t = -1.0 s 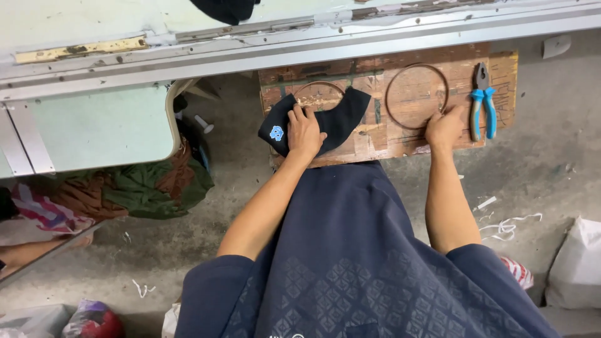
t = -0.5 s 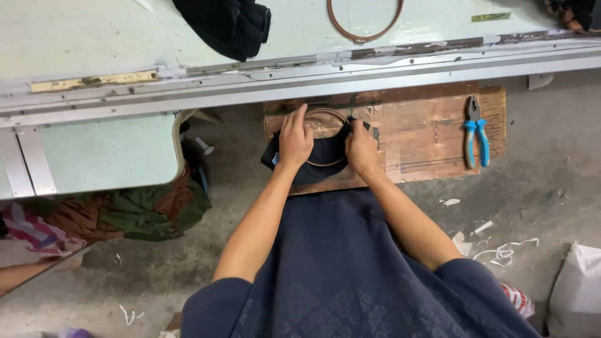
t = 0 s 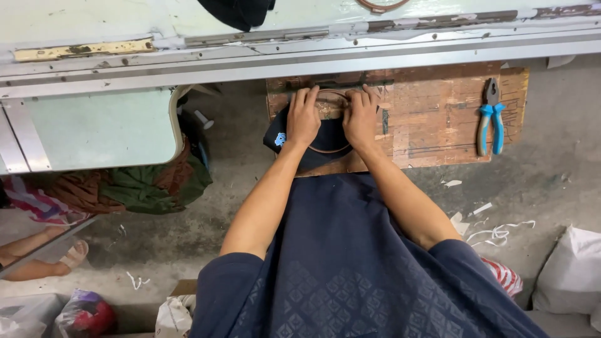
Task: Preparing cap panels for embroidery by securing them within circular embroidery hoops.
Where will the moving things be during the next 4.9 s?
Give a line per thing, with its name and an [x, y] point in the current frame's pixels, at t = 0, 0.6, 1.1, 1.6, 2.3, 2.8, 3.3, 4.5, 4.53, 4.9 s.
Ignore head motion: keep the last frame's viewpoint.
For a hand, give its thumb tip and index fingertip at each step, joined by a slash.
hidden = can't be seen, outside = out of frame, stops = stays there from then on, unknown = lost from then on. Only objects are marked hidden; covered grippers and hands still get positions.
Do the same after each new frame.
black cap panel with blue logo: [329, 138] [329, 139] [329, 141] [327, 141] [324, 145] [317, 129] [322, 131] [326, 136] [327, 139] [323, 129]
thin brown inner hoop ring: [330, 121] [330, 120] [329, 119] [328, 119] [328, 125] [317, 120] [322, 122] [327, 123] [327, 127] [327, 118]
left hand: [312, 103]/[317, 88] [318, 123]/[324, 86] [319, 120]/[324, 87] [319, 118]/[323, 88] [321, 123]/[329, 103] [290, 102]/[285, 101] [300, 113]/[288, 102] [303, 137]/[297, 105] [310, 142]/[306, 116] [326, 154]/[326, 148]
right hand: [351, 108]/[348, 95] [342, 121]/[343, 92] [339, 121]/[342, 90] [337, 121]/[339, 88] [338, 123]/[342, 90] [343, 98]/[346, 94] [349, 106]/[365, 99] [348, 144]/[373, 110] [347, 147]/[366, 115] [336, 150]/[336, 148]

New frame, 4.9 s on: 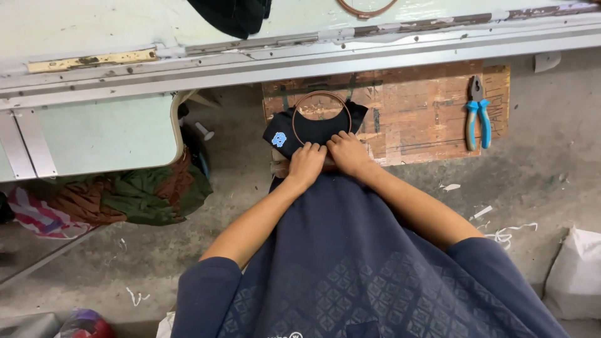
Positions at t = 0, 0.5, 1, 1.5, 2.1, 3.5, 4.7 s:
black cap panel with blue logo: [319, 131] [319, 127] [304, 136] [301, 135] [308, 142] [320, 139] [309, 141]
left hand: [323, 155]/[322, 149] [318, 150]/[321, 143] [353, 136]/[333, 92] [349, 139]/[331, 93] [302, 108]/[298, 114] [315, 125]/[313, 119] [294, 105]/[293, 108]
right hand: [332, 150]/[333, 148] [329, 145]/[335, 145] [345, 107]/[345, 103] [342, 105]/[342, 103] [292, 134]/[309, 88] [329, 123]/[347, 105] [290, 131]/[313, 86]

